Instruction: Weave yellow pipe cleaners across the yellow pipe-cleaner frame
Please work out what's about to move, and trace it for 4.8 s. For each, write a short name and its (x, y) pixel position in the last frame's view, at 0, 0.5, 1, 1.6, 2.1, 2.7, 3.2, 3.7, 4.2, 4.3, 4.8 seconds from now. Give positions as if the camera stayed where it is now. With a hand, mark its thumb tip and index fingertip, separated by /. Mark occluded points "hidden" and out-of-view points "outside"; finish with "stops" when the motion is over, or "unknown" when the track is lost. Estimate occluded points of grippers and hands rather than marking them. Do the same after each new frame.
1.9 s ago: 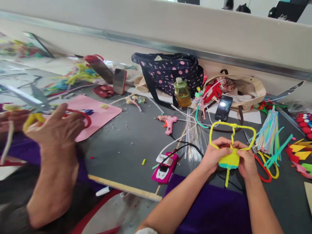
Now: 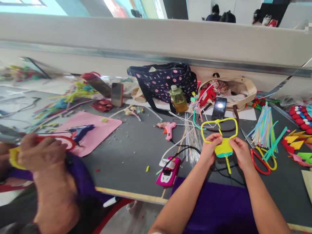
yellow pipe-cleaner frame with yellow and teal weaving: (222, 140) (233, 137) (239, 151) (239, 171) (237, 171) (236, 153) (234, 134) (230, 133) (237, 137) stops
left hand: (223, 138)/(221, 137) (231, 145)/(231, 142) (236, 160)/(234, 160) (235, 181)/(231, 178) (234, 184)/(231, 179) (234, 160)/(230, 158) (232, 138)/(230, 141) (227, 134)/(228, 140) (231, 138)/(229, 146) stops
right hand: (230, 141)/(229, 143) (240, 140)/(234, 140) (245, 159)/(239, 156) (243, 181)/(239, 176) (244, 178)/(239, 176) (239, 162)/(235, 162) (237, 141)/(232, 141) (235, 138)/(233, 144) (241, 137)/(239, 143) (241, 137)/(238, 141) (239, 137)/(238, 139)

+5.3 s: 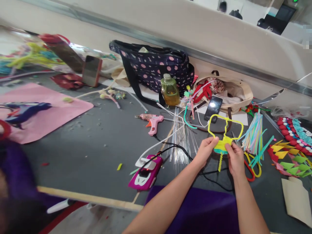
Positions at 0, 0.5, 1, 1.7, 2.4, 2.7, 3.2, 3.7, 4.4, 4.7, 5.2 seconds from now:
yellow pipe-cleaner frame with yellow and teal weaving: (225, 138) (221, 135) (221, 134) (219, 132) (221, 134) (220, 134) (220, 134) (221, 134) (224, 136) stops
long yellow pipe cleaner: hidden hidden hidden hidden hidden (258, 132) (248, 134) (252, 142) (258, 143) stops
left hand: (219, 138)/(218, 146) (218, 137)/(220, 141) (219, 139)/(221, 138) (217, 138)/(219, 133) (218, 139)/(219, 136) (218, 139)/(219, 135) (219, 141)/(220, 134) (221, 143)/(220, 135) (224, 145)/(223, 137) stops
right hand: (227, 144)/(224, 143) (226, 144)/(226, 146) (226, 143)/(224, 147) (260, 150)/(258, 149) (252, 147)/(252, 148) (255, 147)/(254, 148) (241, 150)/(241, 149) (237, 147)/(239, 146) (239, 143)/(238, 143) (238, 143)/(238, 143) (236, 144)/(237, 144)

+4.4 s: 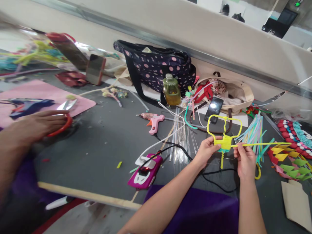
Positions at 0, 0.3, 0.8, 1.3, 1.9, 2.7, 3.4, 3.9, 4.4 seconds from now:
yellow pipe-cleaner frame with yellow and teal weaving: (224, 137) (225, 137) (226, 137) (230, 140) (231, 141) (228, 138) (231, 140) stops
long yellow pipe cleaner: (258, 144) (258, 143) (258, 145) (247, 142) (249, 144) (270, 150) (266, 154) (264, 157) (264, 160)
left hand: (224, 145)/(223, 138) (224, 146)/(222, 139) (224, 147)/(224, 139) (227, 151)/(227, 141) (227, 152)/(227, 142) (226, 148)/(225, 142) (227, 149)/(225, 144) (227, 150)/(227, 144) (228, 151)/(226, 145)

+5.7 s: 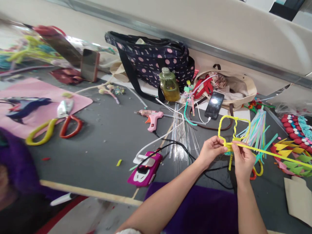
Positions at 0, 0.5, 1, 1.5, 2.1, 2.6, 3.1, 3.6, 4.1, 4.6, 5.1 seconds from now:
yellow pipe-cleaner frame with yellow and teal weaving: (234, 138) (234, 139) (234, 139) (234, 138) (235, 139) (234, 138) (233, 138) (230, 143) (227, 143) (226, 141) (227, 134)
long yellow pipe cleaner: (268, 153) (267, 151) (267, 152) (267, 150) (267, 151) (267, 152) (266, 159) (268, 156) (270, 154) (270, 154) (254, 186)
left hand: (230, 150)/(223, 145) (230, 151)/(223, 145) (229, 150)/(223, 145) (229, 149)/(222, 146) (230, 151)/(223, 146) (229, 148)/(222, 146) (229, 148)/(225, 145) (228, 146)/(228, 145) (229, 149)/(227, 144) (228, 147)/(226, 145) (225, 145)/(222, 144)
right hand: (234, 145)/(233, 143) (235, 145)/(234, 144) (235, 145)/(233, 144) (234, 145)/(233, 144) (232, 145)/(231, 144) (231, 145)/(230, 145) (230, 146)/(229, 144) (233, 145)/(231, 145) (230, 146)/(228, 146) (230, 147)/(227, 147) (226, 150)/(224, 149)

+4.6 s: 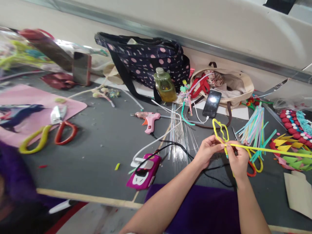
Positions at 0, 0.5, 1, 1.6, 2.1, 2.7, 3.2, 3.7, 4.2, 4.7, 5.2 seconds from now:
yellow pipe-cleaner frame with yellow and teal weaving: (225, 140) (225, 133) (225, 133) (225, 135) (219, 137) (220, 138) (219, 137) (220, 136) (228, 137) (229, 136) (231, 137)
long yellow pipe cleaner: (268, 150) (254, 183) (230, 184) (252, 184) (267, 157) (268, 148) (268, 148) (264, 151) (267, 148) (260, 140) (268, 156)
left hand: (226, 146)/(224, 143) (224, 143)/(220, 143) (220, 144)/(217, 144) (219, 145)/(221, 145) (220, 145)/(222, 146) (223, 145)/(224, 145) (222, 146)/(223, 146) (224, 143)/(221, 145) (224, 144)/(222, 145) (224, 143)/(222, 143) (225, 144)/(222, 142)
right hand: (228, 145)/(226, 145) (225, 149)/(222, 148) (222, 151)/(218, 149) (223, 148)/(220, 148) (226, 146)/(223, 147) (227, 145)/(225, 146) (227, 145)/(225, 147) (226, 145)/(223, 146) (231, 143)/(229, 144) (233, 142)/(234, 142) (235, 142)/(236, 144)

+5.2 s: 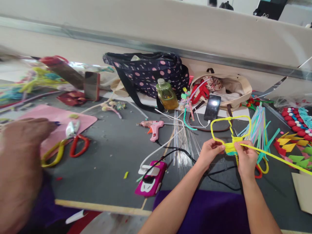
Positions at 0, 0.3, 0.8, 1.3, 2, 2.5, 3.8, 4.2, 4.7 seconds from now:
yellow pipe-cleaner frame with yellow and teal weaving: (233, 138) (233, 138) (233, 139) (234, 138) (233, 139) (233, 139) (223, 143) (226, 142) (230, 140)
long yellow pipe cleaner: (271, 155) (271, 156) (271, 153) (272, 155) (271, 150) (271, 156) (240, 185) (264, 168) (268, 159)
left hand: (227, 147)/(224, 145) (226, 146)/(223, 147) (226, 145)/(223, 147) (223, 144)/(223, 146) (226, 149)/(225, 147) (226, 147)/(223, 147) (217, 148)/(216, 145) (218, 147)/(217, 144) (222, 148)/(220, 145)
right hand: (237, 143)/(238, 145) (236, 143)/(238, 145) (237, 144)/(239, 146) (237, 144)/(239, 146) (236, 144)/(239, 146) (236, 144)/(238, 147) (225, 155)/(223, 154) (230, 149)/(230, 151) (233, 146)/(236, 148)

